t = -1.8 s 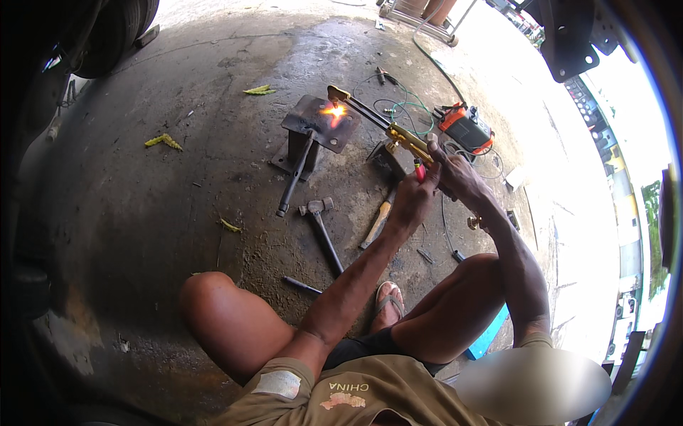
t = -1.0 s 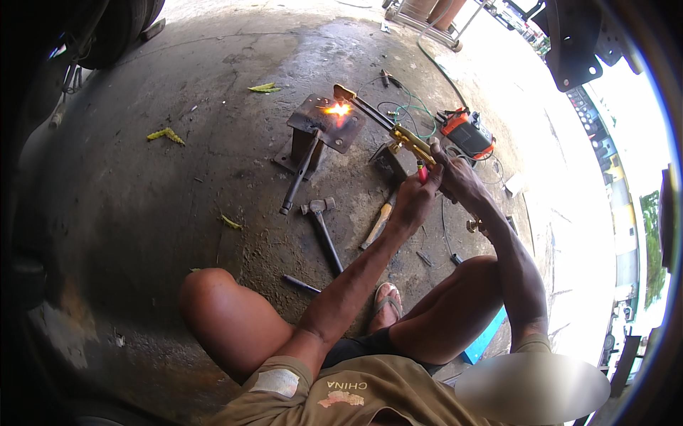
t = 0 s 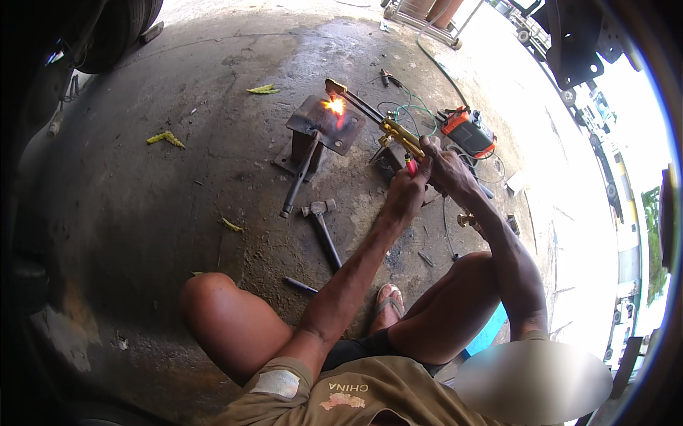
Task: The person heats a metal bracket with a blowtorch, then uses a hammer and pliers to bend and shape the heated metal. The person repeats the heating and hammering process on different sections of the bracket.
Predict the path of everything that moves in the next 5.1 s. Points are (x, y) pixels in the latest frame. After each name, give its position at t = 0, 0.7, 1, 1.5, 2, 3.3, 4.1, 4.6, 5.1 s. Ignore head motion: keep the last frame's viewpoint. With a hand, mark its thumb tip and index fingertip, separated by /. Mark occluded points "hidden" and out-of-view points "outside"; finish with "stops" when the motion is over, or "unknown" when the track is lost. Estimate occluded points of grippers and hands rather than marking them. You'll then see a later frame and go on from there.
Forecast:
brass cutting torch: (401, 135) (408, 145) (411, 149) (415, 153) (416, 154) (415, 155) (411, 148) stops
red lighter: (411, 166) (422, 179) (425, 184) (430, 187) (433, 189) (430, 188) (424, 181) (423, 181) (420, 176)
left hand: (426, 156)/(437, 167) (435, 169)/(441, 189) (440, 174)/(440, 194) (448, 177)/(447, 196) (451, 179)/(446, 201) (446, 176)/(447, 204) (438, 173)/(445, 187) (435, 170)/(441, 192) (434, 166)/(442, 184)
right hand: (425, 136)/(430, 176) (434, 152)/(434, 188) (437, 156)/(438, 191) (442, 159)/(443, 195) (443, 160)/(443, 196) (441, 159)/(443, 198) (436, 153)/(438, 190) (434, 152)/(435, 188) (432, 150)/(433, 186)

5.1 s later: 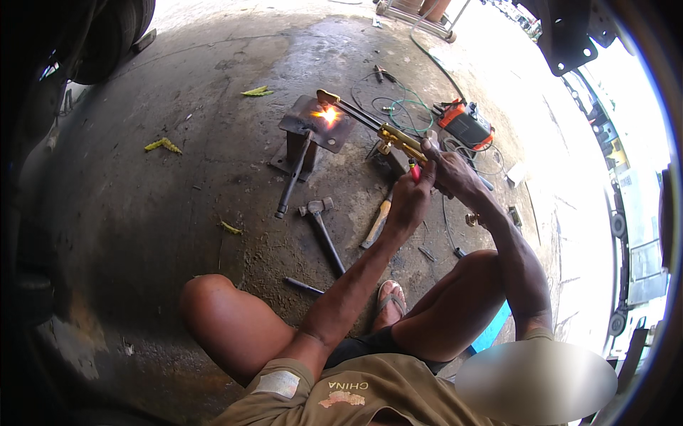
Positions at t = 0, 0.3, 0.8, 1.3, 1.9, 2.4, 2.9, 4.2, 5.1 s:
brass cutting torch: (401, 140) (401, 139) (404, 142) (398, 134) (402, 135) (410, 146) (413, 154) stops
red lighter: (415, 171) (416, 172) (420, 175) (410, 165) (418, 167) (429, 178) (431, 187) (427, 192) (423, 197)
left hand: (428, 161)/(439, 178) (428, 163)/(437, 181) (433, 164)/(442, 177) (424, 155)/(433, 165) (431, 156)/(435, 170) (442, 166)/(447, 189) (447, 177)/(447, 193) (441, 183)/(448, 197) (436, 182)/(446, 198)
right hand: (426, 144)/(430, 180) (425, 143)/(430, 180) (429, 144)/(433, 181) (421, 133)/(426, 173) (427, 135)/(432, 174) (439, 146)/(440, 182) (439, 154)/(445, 191) (435, 160)/(441, 189) (439, 156)/(442, 192)

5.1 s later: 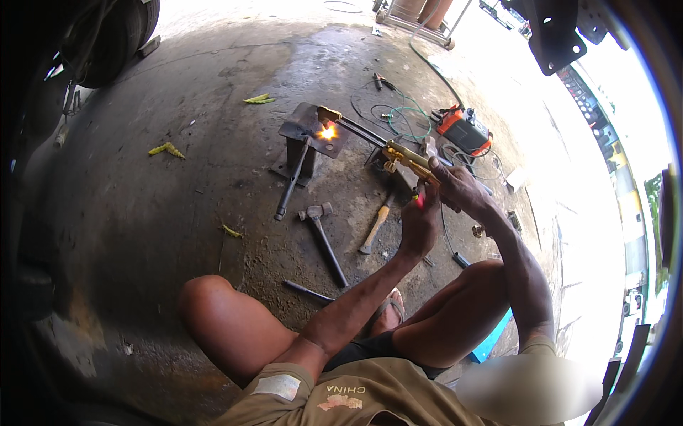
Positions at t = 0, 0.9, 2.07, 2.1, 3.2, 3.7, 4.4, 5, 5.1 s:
brass cutting torch: (407, 159) (499, 184) (484, 225) (484, 224) (478, 220) (443, 197) stops
red lighter: (418, 200) (447, 254) (475, 251) (473, 249) (402, 253) stops
ball-peen hammer with dark metal handle: (323, 239) (323, 239) (323, 239) (323, 239) (323, 239) (325, 231) (400, 83) (530, 74) (364, 120)
locking pliers: (292, 179) (292, 179) (292, 179) (292, 179) (292, 179) (297, 169) (311, 163) (308, 161) (310, 157)
left hand: (430, 185)/(441, 201) (456, 258)/(447, 261) (475, 245)/(475, 241) (472, 245)/(474, 242) (322, 197)/(299, 185) (298, 194)/(288, 207) (312, 181)/(302, 195) stops
right hand: (433, 159)/(436, 195) (501, 195)/(469, 208) (484, 258)/(458, 262) (483, 258)/(457, 262) (439, 251)/(445, 258) (330, 259)/(342, 253) (401, 122)/(399, 136) (420, 90)/(407, 103) (372, 137)/(371, 158)

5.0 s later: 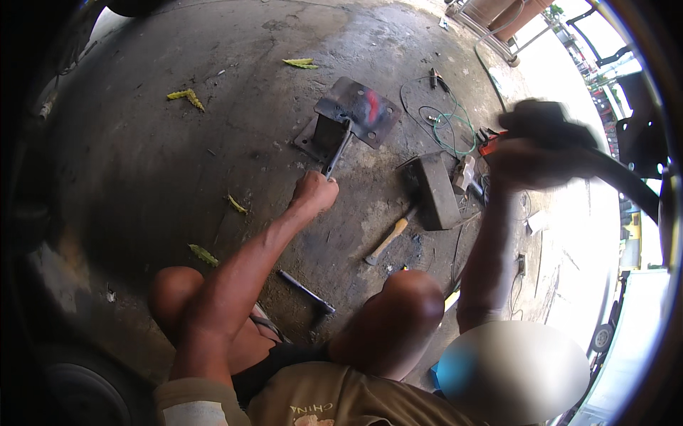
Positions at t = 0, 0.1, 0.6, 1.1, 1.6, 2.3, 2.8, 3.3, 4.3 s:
ball-peen hammer with dark metal handle: (614, 174) (414, 129) hidden (434, 131) (502, 156) hidden (409, 125) (635, 129) (645, 163)
locking pliers: (337, 150) (342, 147) (342, 148) (343, 149) (334, 150) (333, 147) (330, 147) (335, 145) (318, 142)
steel bracket with end plates: (350, 117) (353, 113) (350, 116) (352, 115) (351, 120) (348, 117) (340, 116) (347, 111) (335, 111)
left hand: (333, 179)/(323, 187) (332, 176)/(324, 184) (333, 179)/(326, 186) (335, 181)/(325, 183) (315, 185)/(310, 191) (321, 180)/(314, 187) (318, 174)/(313, 185) (322, 178)/(315, 185) (307, 177)/(300, 186)
right hand: (495, 131)/(472, 135) (416, 150)/(408, 172) (649, 295)/(629, 254) (433, 165)/(420, 184) unknown

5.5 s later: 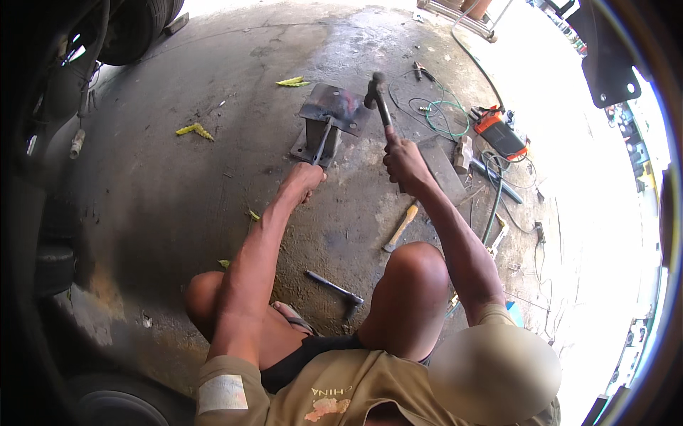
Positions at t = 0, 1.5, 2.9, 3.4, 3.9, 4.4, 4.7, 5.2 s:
ball-peen hammer with dark metal handle: (384, 113) (545, 63) (561, 79) (427, 103) (579, 124) (518, 79) (591, 141) (519, 98)
locking pliers: (322, 143) (312, 144) (311, 141) (316, 139) (316, 143) (309, 135) (299, 138) (303, 134)
steel bracket with end plates: (329, 117) (334, 119) (335, 120) (341, 119) (341, 123) (344, 124) (341, 130) (346, 127)
left hand: (324, 174)/(318, 182) (308, 174)/(295, 184) (305, 172)/(295, 179) (308, 170)/(296, 175) (305, 174)/(294, 180) (296, 165)/(281, 169) (287, 165)/(269, 168) (290, 160)/(272, 165)
right hand: (384, 139)/(388, 161) (501, 96)/(457, 88) (543, 146)/(497, 145) (428, 126)/(424, 151) (527, 134)/(479, 115) (510, 132)/(482, 151) (547, 151)/(496, 127) (511, 156)/(484, 172)

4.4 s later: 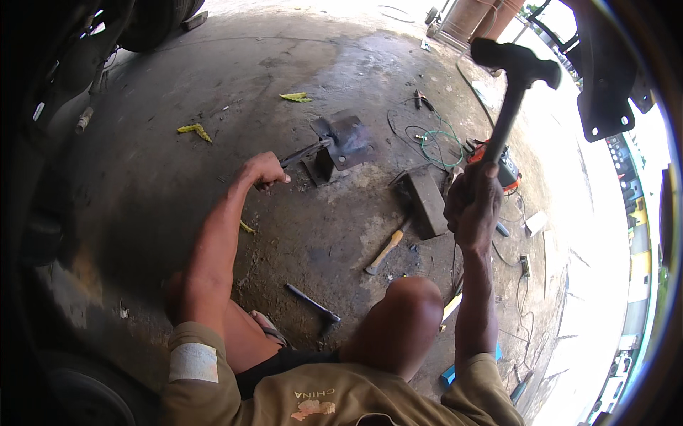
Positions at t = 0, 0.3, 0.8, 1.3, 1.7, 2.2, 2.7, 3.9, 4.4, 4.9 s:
ball-peen hammer with dark metal handle: (508, 112) (575, 172) (508, 130) (401, 153) (508, 97) (425, 139) (433, 124) (390, 252) (387, 227) (353, 218)
locking pliers: (303, 152) (293, 154) (298, 150) (300, 158) (300, 155) (299, 159) (297, 154) (324, 169) (341, 174) (350, 170)
steel bracket with end plates: (338, 146) (334, 151) (340, 149) (343, 153) (341, 153) (344, 160) (340, 153) (349, 149) (354, 148) (362, 145)
left hand: (287, 180)/(272, 182) (278, 179)/(261, 180) (282, 174)/(264, 177) (279, 175)/(263, 170) (278, 178)/(264, 173) (276, 175)/(264, 167) (276, 175)/(259, 169) (315, 201)/(306, 208) (338, 205)/(335, 213) (343, 202)/(340, 211)
right hand: (495, 163)/(467, 181) (529, 182)/(482, 158) (495, 186)/(467, 202) (398, 178)/(397, 203) (490, 148)/(471, 163) (428, 168)/(422, 185) (426, 169)/(421, 174) (390, 274)/(386, 287) (387, 259)/(382, 266) (350, 233)/(350, 237)

